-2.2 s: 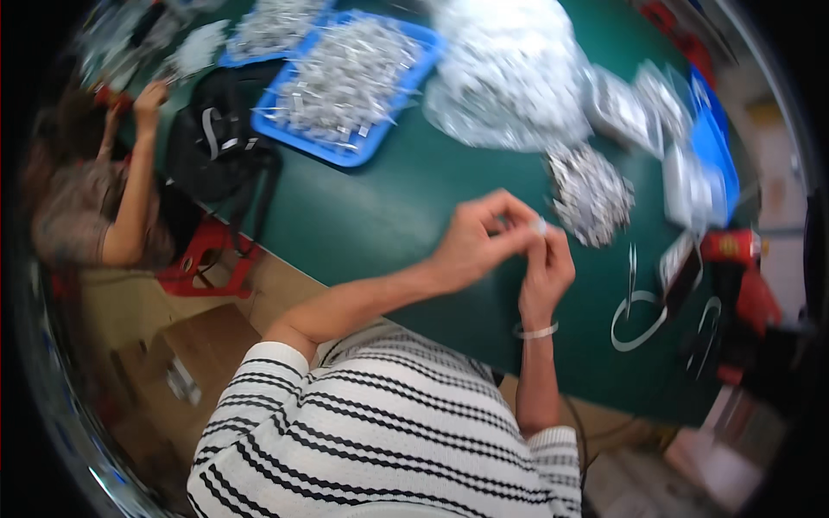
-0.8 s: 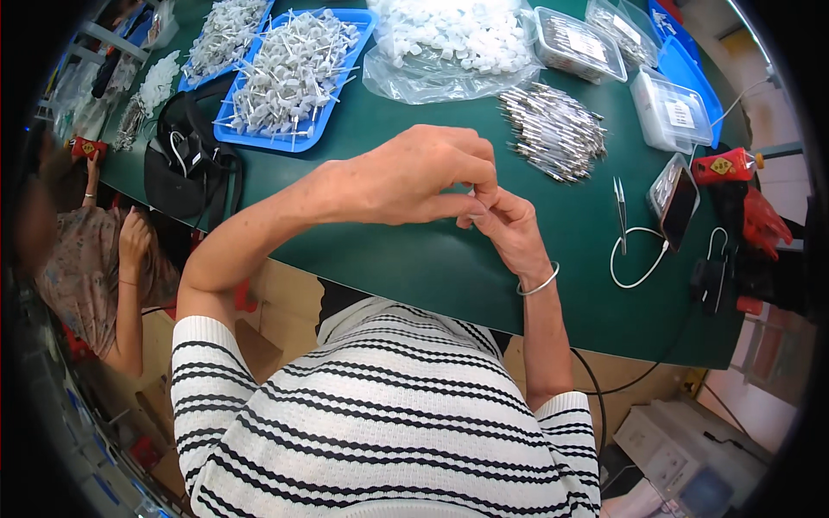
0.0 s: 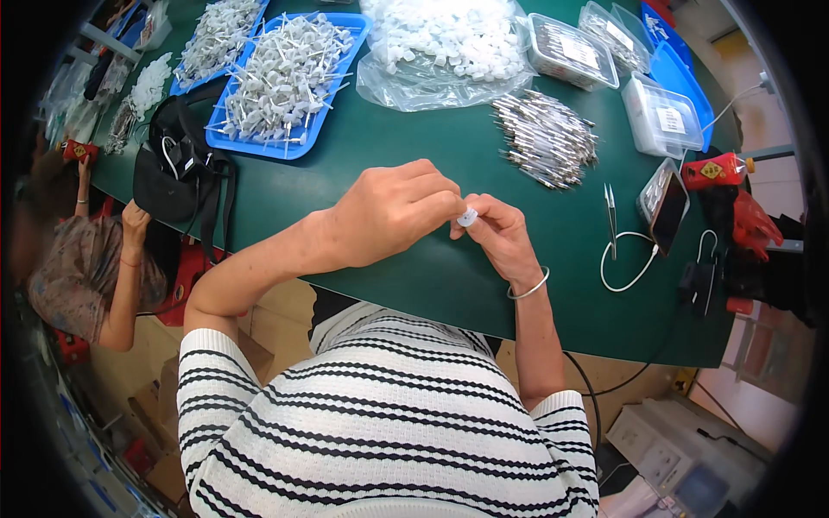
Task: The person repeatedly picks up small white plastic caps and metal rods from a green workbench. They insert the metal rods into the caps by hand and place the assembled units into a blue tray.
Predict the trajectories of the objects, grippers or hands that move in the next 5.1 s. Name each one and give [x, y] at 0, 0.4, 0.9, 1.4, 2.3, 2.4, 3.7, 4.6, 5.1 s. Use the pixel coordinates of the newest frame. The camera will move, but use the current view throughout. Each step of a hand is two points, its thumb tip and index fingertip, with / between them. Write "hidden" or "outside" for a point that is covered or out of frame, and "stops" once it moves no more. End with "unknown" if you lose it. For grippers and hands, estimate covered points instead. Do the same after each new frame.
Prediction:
small white plastic cap: [468, 216] [462, 218] [465, 216] [460, 212] [455, 212] [456, 211] [462, 199] [464, 200] [465, 206]
metal tweezers: [611, 220] [611, 220] [611, 220] [611, 220] [611, 220] [611, 220] [524, 208] [479, 216] [476, 214]
left hand: [445, 215]/[455, 206] [433, 214]/[446, 208] [439, 223]/[447, 198] [450, 224]/[455, 204] [447, 221]/[454, 203] [448, 220]/[455, 205] [453, 207]/[454, 193] [456, 208]/[463, 187] [459, 216]/[471, 194]
right hand: [465, 221]/[457, 224] [460, 222]/[454, 224] [462, 225]/[455, 221] [465, 218]/[460, 203] [465, 217]/[475, 220] [466, 212]/[478, 215] [529, 212]/[531, 203] [479, 218]/[485, 217] [477, 219]/[479, 222]

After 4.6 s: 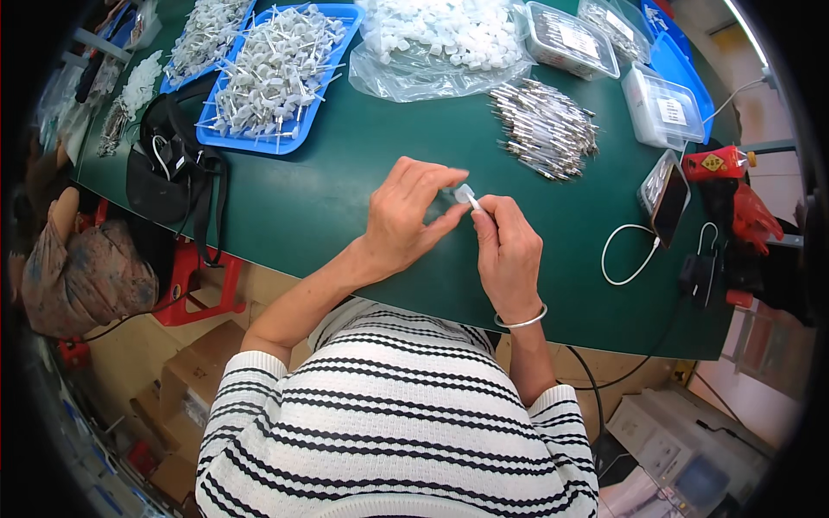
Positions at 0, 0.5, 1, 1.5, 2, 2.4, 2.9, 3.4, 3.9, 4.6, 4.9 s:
small white plastic cap: [462, 193] [463, 199] [462, 199] [461, 198] [456, 187] [458, 183] [454, 172] [446, 172] [447, 171] [450, 174] [451, 177]
metal tweezers: [478, 208] [474, 206] [472, 207] [472, 205] [583, 192] [592, 206] stops
left hand: [454, 201]/[461, 179] [456, 209]/[469, 187] [456, 211]/[468, 189] [455, 207]/[468, 187] [448, 201]/[463, 175] [452, 199]/[465, 173] [445, 177]/[456, 166] [440, 173]/[453, 166] [438, 172]/[453, 166] [443, 177]/[456, 168] [444, 183]/[455, 172]
right hand: [478, 211]/[484, 210] [476, 212]/[478, 215] [476, 211]/[472, 218] [476, 210]/[471, 217] [585, 192]/[592, 182] [465, 200]/[465, 192] [461, 188]/[462, 188] [461, 188]/[460, 189] [463, 189]/[462, 190] [461, 191]/[469, 195] [461, 191]/[469, 197]

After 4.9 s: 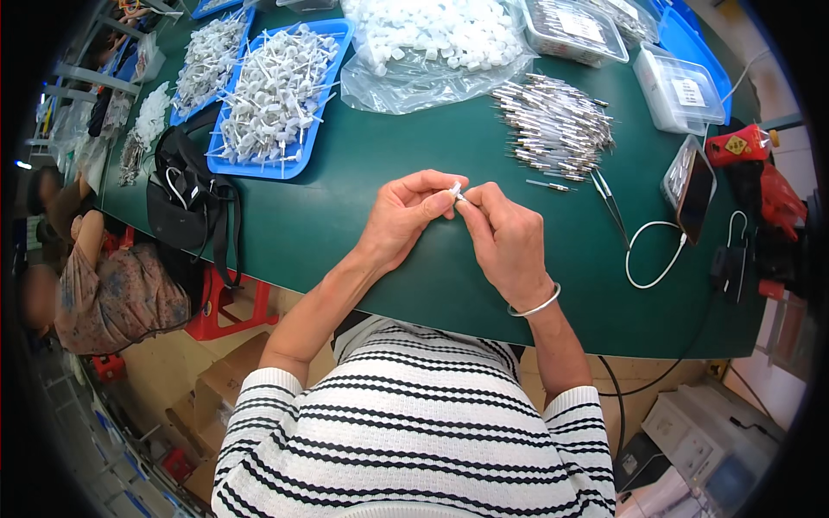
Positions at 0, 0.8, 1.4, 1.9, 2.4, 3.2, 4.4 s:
small white plastic cap: [455, 189] [457, 200] [467, 204] [472, 200] [460, 206] [457, 204] [454, 202]
metal tweezers: [610, 206] [610, 206] [610, 206] [610, 206] [610, 206] [609, 197] [484, 214]
left hand: [448, 196]/[460, 183] [452, 210]/[458, 196] [459, 217]/[467, 196] [465, 213]/[463, 190] [457, 215]/[456, 194] stops
right hand: [465, 204]/[475, 209] [462, 210]/[471, 211] [468, 211]/[463, 207] [467, 214]/[460, 200] [475, 213]/[476, 197] [609, 205]/[622, 188] [485, 224]/[494, 213]

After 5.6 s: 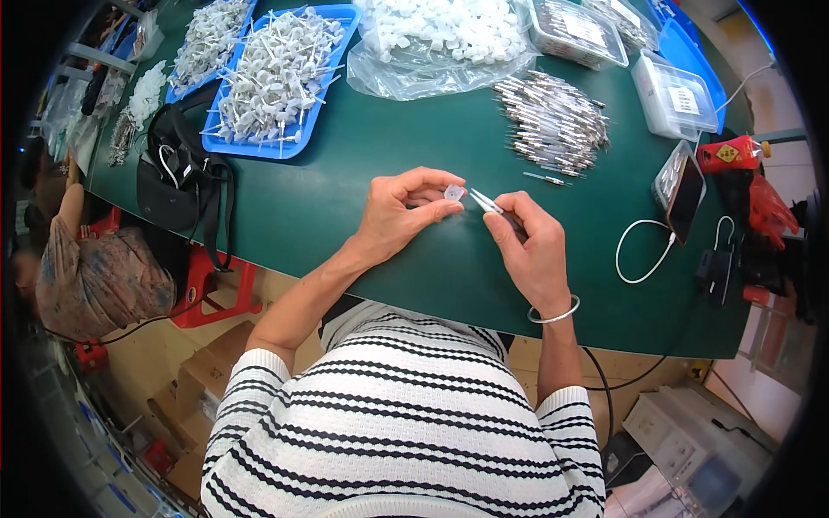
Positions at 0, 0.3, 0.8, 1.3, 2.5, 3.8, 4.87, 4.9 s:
metal tweezers: [499, 212] [488, 212] [486, 214] [482, 214] [475, 210] [471, 209] [641, 196] [641, 196]
left hand: [452, 206]/[455, 183] [453, 210]/[457, 186] [454, 210]/[458, 186] [454, 212]/[458, 187] [456, 215]/[463, 189] [458, 216]/[458, 198] [336, 140]/[333, 145] [311, 125]/[308, 131]
right hand: [489, 217]/[498, 214] [481, 217]/[486, 208] [478, 220]/[485, 212] [474, 221]/[478, 208] [480, 212]/[465, 224] [475, 212]/[471, 228] [559, 188]/[561, 182] [557, 189]/[560, 183]

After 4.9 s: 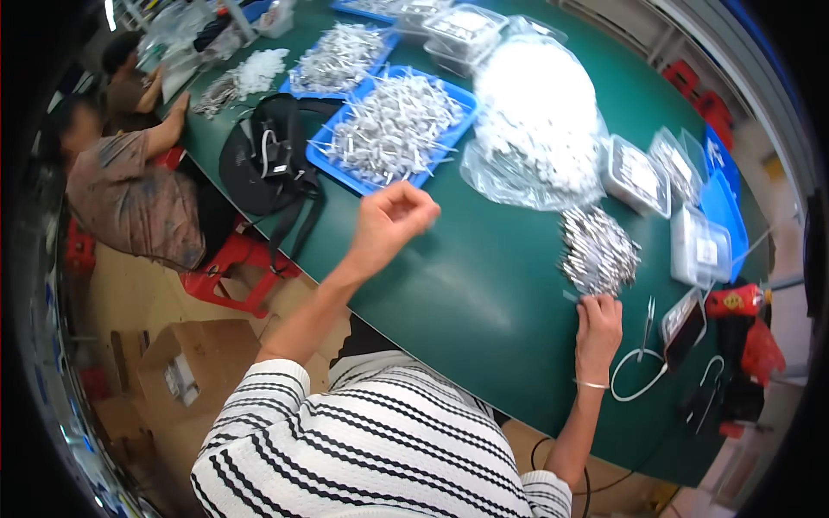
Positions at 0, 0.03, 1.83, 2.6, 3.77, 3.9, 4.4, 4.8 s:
left hand: [431, 212]/[427, 215] [416, 191]/[411, 195] [509, 151]/[515, 133] [528, 119]/[529, 107] [566, 104]/[546, 102] [557, 148]/[540, 146] [517, 140]/[522, 107] [525, 12]/[514, 13]
right hand: [583, 303]/[586, 299] [581, 304]/[585, 299] [582, 303]/[575, 292] [558, 298]/[557, 305] [580, 293]/[588, 293] [603, 289]/[622, 277] [601, 76]/[597, 71] [626, 21]/[623, 25]

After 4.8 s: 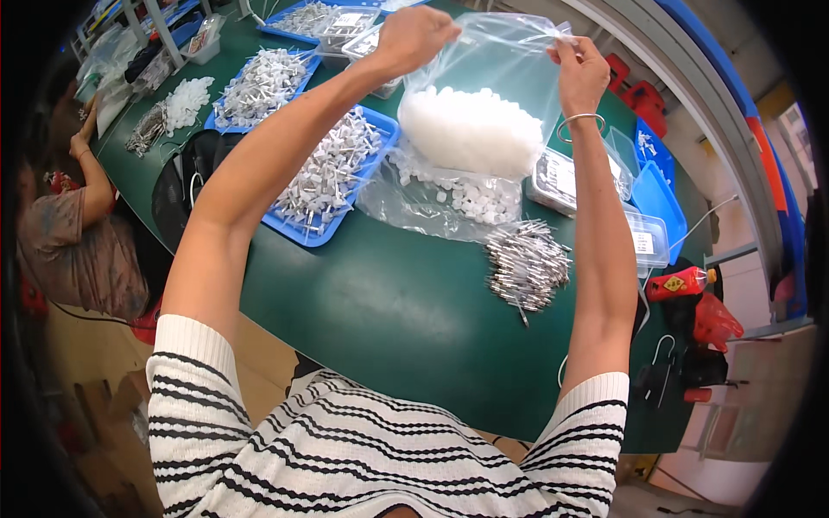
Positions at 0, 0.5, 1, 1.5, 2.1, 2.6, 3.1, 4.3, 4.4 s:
thin metal rod: [523, 315] [523, 315] [523, 315] [523, 315] [523, 315] [523, 315] [523, 315] [516, 313] [501, 300]
clear plastic bag of white caps: [466, 136] [471, 117] [464, 132] [460, 147] [458, 148] [466, 151] [466, 147] [464, 163] [464, 163]
small white plastic cap: hidden hidden hidden hidden [429, 217] [429, 217] [429, 217] [462, 276] [474, 306]
left hand: [457, 33]/[446, 34] outside [451, 30]/[449, 17] [477, 106]/[468, 98] [463, 82]/[459, 78] [498, 120]/[496, 102] [479, 96]/[480, 81] [458, 273]/[463, 265] [469, 301]/[476, 297]
right hand: [563, 38]/[560, 42] [588, 21]/[582, 19] [527, 72]/[533, 59] [489, 107]/[495, 111] [507, 93]/[517, 85] [562, 292]/[564, 283] [588, 320]/[598, 316] [519, 318]/[514, 310] [508, 304]/[503, 294]

